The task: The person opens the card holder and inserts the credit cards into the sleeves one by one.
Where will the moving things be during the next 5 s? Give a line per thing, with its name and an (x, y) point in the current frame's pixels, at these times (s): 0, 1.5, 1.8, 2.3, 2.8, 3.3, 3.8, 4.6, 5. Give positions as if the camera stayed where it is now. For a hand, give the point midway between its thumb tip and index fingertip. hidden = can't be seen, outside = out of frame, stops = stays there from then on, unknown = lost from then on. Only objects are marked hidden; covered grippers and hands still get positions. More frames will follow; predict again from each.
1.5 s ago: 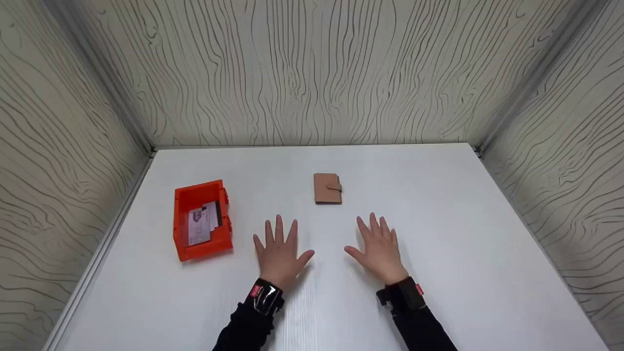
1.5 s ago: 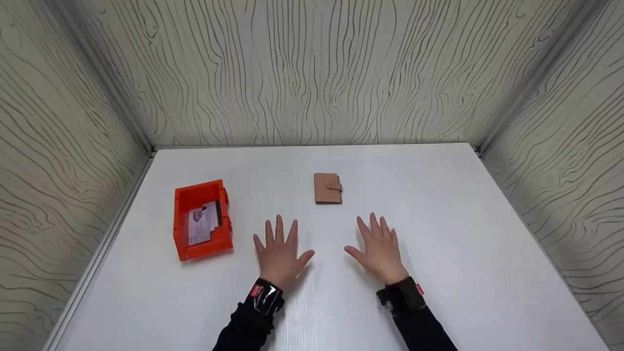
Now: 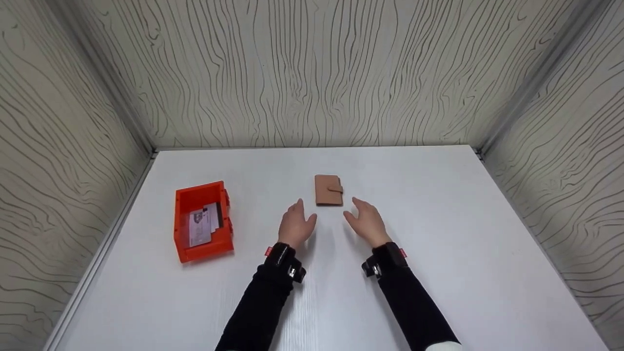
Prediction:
tan leather card holder: (329, 190) (328, 191) (328, 198) (328, 208) (329, 219) (330, 227) stops
left hand: (314, 216) (324, 212) (323, 216) (323, 225) (325, 236) (325, 243) stops
right hand: (357, 214) (349, 210) (351, 214) (351, 224) (351, 235) (353, 242) (353, 244) (345, 234) (343, 235)

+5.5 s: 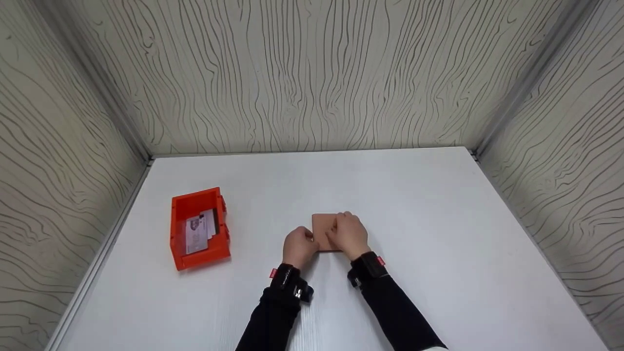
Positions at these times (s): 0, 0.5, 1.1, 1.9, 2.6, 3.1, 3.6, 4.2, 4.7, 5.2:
left hand: (321, 250) (321, 250) (321, 250) (321, 251) (321, 251) (321, 250) (321, 251) (327, 241) (341, 248) (343, 241)
right hand: (340, 239) (341, 238) (343, 236) (355, 229) (363, 233) (365, 238) stops

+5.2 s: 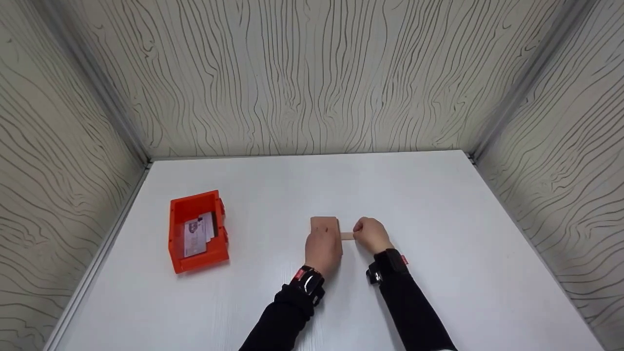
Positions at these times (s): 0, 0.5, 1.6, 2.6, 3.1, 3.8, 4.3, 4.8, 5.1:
tan leather card holder: (327, 235) (326, 235) (326, 234) (324, 236) (321, 236) (316, 236) stops
left hand: (341, 244) (342, 239) (336, 234) (321, 244) (311, 246) (298, 252) (295, 255) (293, 258) (293, 260)

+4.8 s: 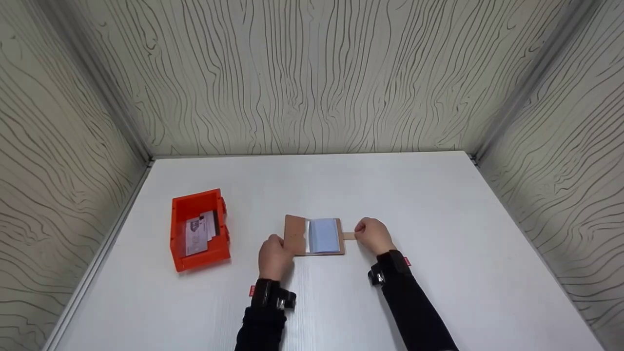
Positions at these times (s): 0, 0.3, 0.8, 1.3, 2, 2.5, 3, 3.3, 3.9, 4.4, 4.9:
left hand: (295, 257) (294, 259) (294, 259) (293, 258) (293, 259) (294, 259) (294, 258) (292, 254) (276, 229) (245, 215) (223, 227)
right hand: (365, 241) (365, 241) (367, 239) (357, 235) (349, 248) stops

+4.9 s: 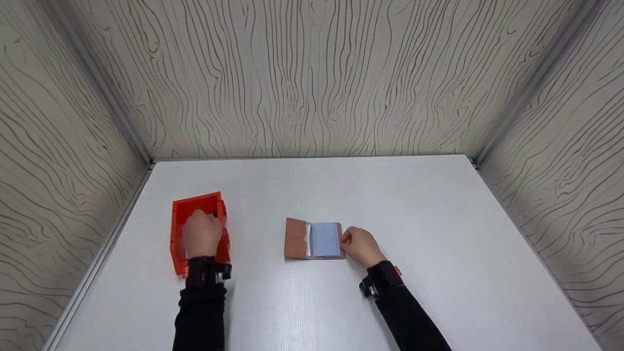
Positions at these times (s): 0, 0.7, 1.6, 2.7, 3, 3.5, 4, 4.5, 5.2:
white credit card with a dark picture: (197, 235) (198, 230) (198, 228) (205, 226) stops
left hand: (223, 231) (220, 245) (220, 248) (222, 244) stops

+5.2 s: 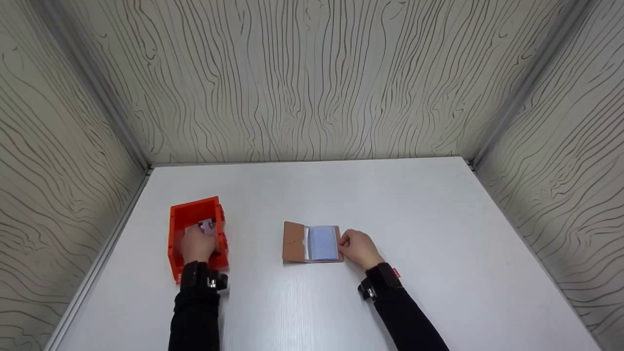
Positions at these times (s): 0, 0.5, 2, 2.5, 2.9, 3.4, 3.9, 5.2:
white credit card with a dark picture: (206, 230) (206, 227) (236, 207) (269, 220) (283, 230) (296, 239) (303, 241) (305, 242)
left hand: (219, 245) (215, 240) (239, 216) (269, 228) (283, 237) (298, 247) (303, 249) (306, 248)

